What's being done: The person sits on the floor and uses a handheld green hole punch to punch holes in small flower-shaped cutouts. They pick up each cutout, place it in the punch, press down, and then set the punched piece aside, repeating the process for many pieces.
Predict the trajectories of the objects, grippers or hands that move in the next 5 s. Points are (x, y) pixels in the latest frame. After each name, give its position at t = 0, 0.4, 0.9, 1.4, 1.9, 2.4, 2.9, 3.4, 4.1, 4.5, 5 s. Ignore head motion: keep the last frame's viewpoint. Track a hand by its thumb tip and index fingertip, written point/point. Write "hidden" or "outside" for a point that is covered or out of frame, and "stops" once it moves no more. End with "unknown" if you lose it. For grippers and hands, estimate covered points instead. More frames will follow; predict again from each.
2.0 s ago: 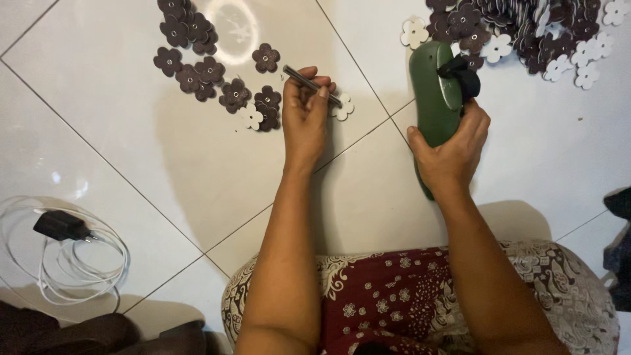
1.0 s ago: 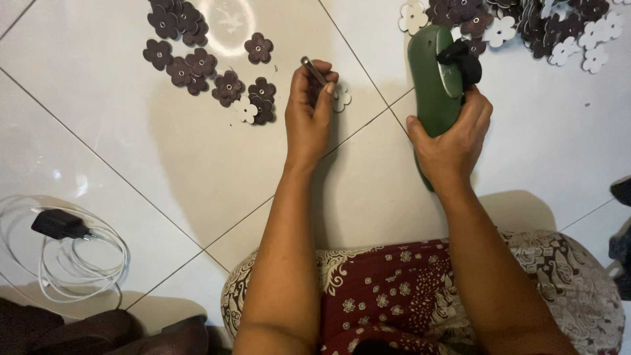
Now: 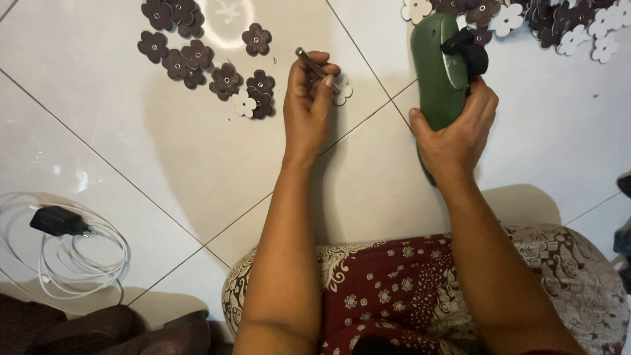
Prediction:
green plastic shoe last: (441, 87) (440, 87) (426, 93) (424, 97) (423, 96) (423, 95) (422, 94) (425, 101) (385, 112) (428, 104) (376, 114)
metal punch rod: (315, 68) (340, 83) (330, 84) (326, 74) (311, 70) (310, 70) (326, 72) (344, 80) (288, 62) (252, 51) (237, 66)
white flower cutout: (341, 91) (341, 91) (341, 91) (341, 91) (341, 91) (341, 91) (341, 91) (341, 91) (341, 91) (341, 91) (365, 63)
left hand: (331, 78)/(325, 57) (341, 97)/(347, 86) (336, 93)/(344, 80) (338, 82)/(341, 60) (329, 76)/(323, 53) (327, 75)/(321, 53) (338, 81)/(338, 58) (346, 87)/(353, 66) (341, 89)/(346, 70) (274, 52)/(264, 28) (268, 96)/(244, 81)
right hand: (415, 114)/(473, 74) (414, 114)/(473, 75) (404, 130)/(451, 82) (405, 126)/(457, 86) (406, 126)/(456, 89) (405, 126)/(456, 86) (405, 126)/(454, 87) (406, 138)/(457, 88) (380, 161)/(421, 102) (410, 142)/(457, 86) (371, 154)/(408, 100)

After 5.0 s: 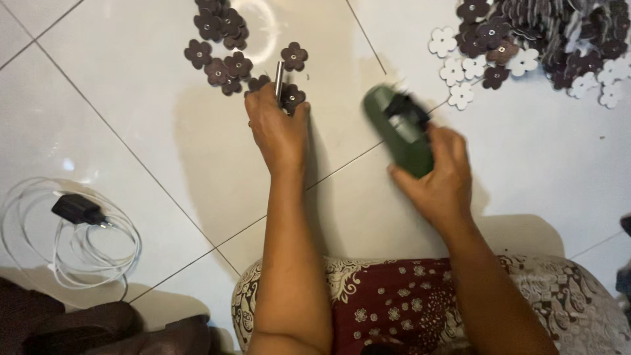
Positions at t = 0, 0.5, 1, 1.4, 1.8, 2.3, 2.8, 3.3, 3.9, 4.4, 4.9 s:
green plastic shoe last: (402, 134) (456, 121) (456, 119) (456, 119) (456, 119) (456, 120) (457, 119) (455, 119) (479, 129) (435, 128) (464, 126)
metal punch rod: (279, 79) (301, 82) (314, 67) (324, 85) (326, 86) (326, 83) (328, 83) (342, 83) (356, 96) (357, 95) (309, 80)
white flower cutout: (396, 87) (424, 55) stops
brown and white flower cutout: (292, 97) (301, 98) (351, 105) stops
left hand: (303, 108)/(283, 92) (310, 97)/(300, 92) (336, 78)/(332, 71) (337, 85)/(332, 75) (339, 86)/(334, 75) (340, 87)/(337, 71) (342, 86)/(338, 71) (354, 94)/(356, 85) (356, 103)/(362, 96) (356, 102)/(363, 95) (325, 99)/(318, 96)
right hand: (394, 171)/(434, 125) (434, 145)/(490, 116) (433, 144)/(488, 116) (433, 143)/(487, 114) (435, 142)/(487, 117) (434, 143)/(487, 114) (434, 143)/(485, 119) (433, 144)/(487, 117) (433, 186)/(477, 131) (408, 180)/(464, 119) (442, 145)/(488, 109)

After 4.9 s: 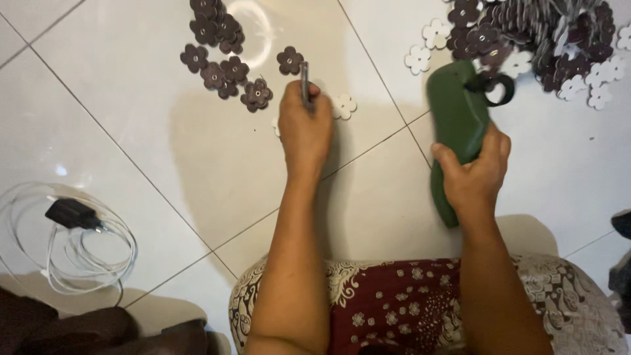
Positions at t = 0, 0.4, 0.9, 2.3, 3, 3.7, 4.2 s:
green plastic shoe last: (457, 128) (502, 129) (528, 143) (513, 147) stops
metal punch rod: (305, 83) (334, 88) (376, 91) (199, 234) (199, 221) stops
brown and white flower cutout: (344, 106) (349, 105) (407, 106) hidden hidden hidden hidden
white flower cutout: (277, 126) (277, 126) (277, 126) (277, 126) (308, 130) (350, 139) (346, 140)
left hand: (321, 102)/(314, 99) (345, 111)/(334, 101) (406, 101)/(390, 102) (207, 230)/(195, 235) (207, 217)/(195, 224) (211, 211)/(201, 219) (210, 214)/(199, 220)
right hand: (437, 146)/(481, 111) (473, 148)/(528, 129) (502, 149)/(559, 151) (335, 208)/(332, 186) (293, 150)/(293, 138) (348, 147)/(351, 145) (342, 151)/(342, 147)

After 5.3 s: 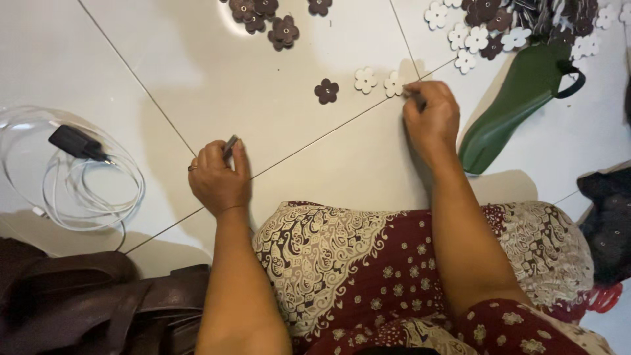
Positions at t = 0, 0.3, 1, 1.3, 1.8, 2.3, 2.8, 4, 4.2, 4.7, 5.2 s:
brown and white flower cutout: (326, 91) (326, 91) (326, 91) (326, 91) (329, 91) (337, 108) stops
brown and white flower cutout: (319, 5) (319, 5) (319, 5) (319, 5) (319, 5) hidden hidden (335, 66) (333, 73) stops
right hand: (408, 100)/(407, 90) (398, 85)/(402, 85) (399, 87)/(401, 88) (406, 77)/(405, 73) (333, 95)/(339, 84) (350, 108)/(351, 104) (344, 112)/(341, 117) (335, 66)/(340, 63) (356, 84)/(353, 72) (336, 72)/(339, 76) (384, 81)/(381, 66)

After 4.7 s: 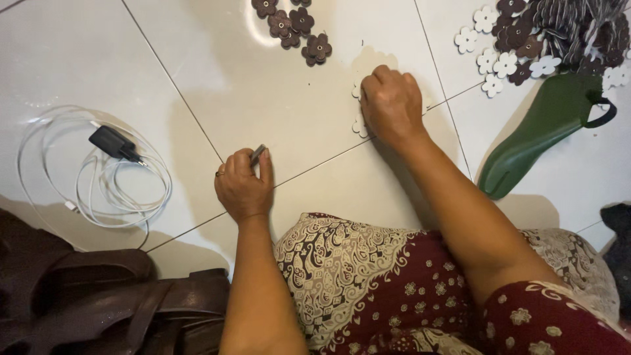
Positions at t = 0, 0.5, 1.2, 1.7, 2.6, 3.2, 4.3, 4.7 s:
metal punch rod: (256, 155) (258, 159) (267, 163) (261, 155) (434, 92) (428, 91) (442, 91) (452, 94)
left hand: (264, 152)/(252, 157) (265, 156)/(254, 162) (277, 158)/(268, 166) (270, 154)/(261, 161) (446, 87)/(439, 69) (441, 93)/(436, 74) (450, 98)/(450, 92) (452, 102)/(456, 90)
right hand: (368, 90)/(371, 95) (414, 102)/(413, 87) (410, 228)/(438, 163) (422, 241)/(448, 168) (428, 239)/(453, 166) (420, 230)/(444, 159) (421, 228)/(445, 158) (506, 158)/(575, 145)

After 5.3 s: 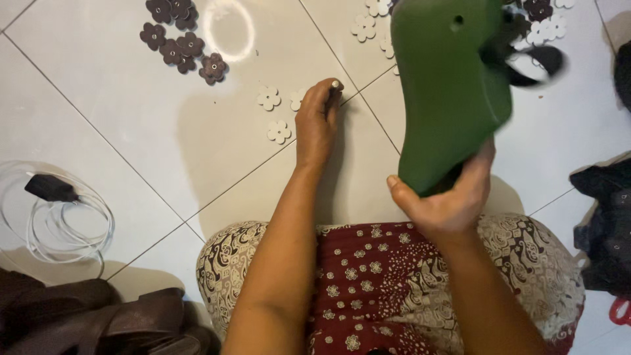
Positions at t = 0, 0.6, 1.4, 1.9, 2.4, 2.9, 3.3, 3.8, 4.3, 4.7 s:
green plastic shoe last: (449, 94) (374, 116) (409, 104) (408, 103) (407, 100) (408, 99) (421, 107) (353, 132) (382, 113) (391, 106)
metal punch rod: (333, 90) (305, 88) (268, 86) (273, 90) (274, 89) (283, 86) (291, 96) (296, 97) (272, 87) (226, 98)
left hand: (338, 95)/(337, 83) (331, 97)/(330, 81) (281, 83)/(277, 78) (285, 87)/(281, 81) (286, 87)/(282, 80) (296, 92)/(294, 87) (299, 98)/(300, 89) (299, 100)/(296, 88) (285, 93)/(283, 87) (235, 89)/(231, 88)
right hand: (399, 174)/(471, 114) (375, 186)/(408, 114) (382, 154)/(430, 111) (381, 155)/(429, 109) (382, 155)/(430, 109) (381, 155)/(429, 109) (382, 176)/(434, 134) (339, 205)/(374, 136) (348, 187)/(391, 132) (357, 162)/(406, 117)

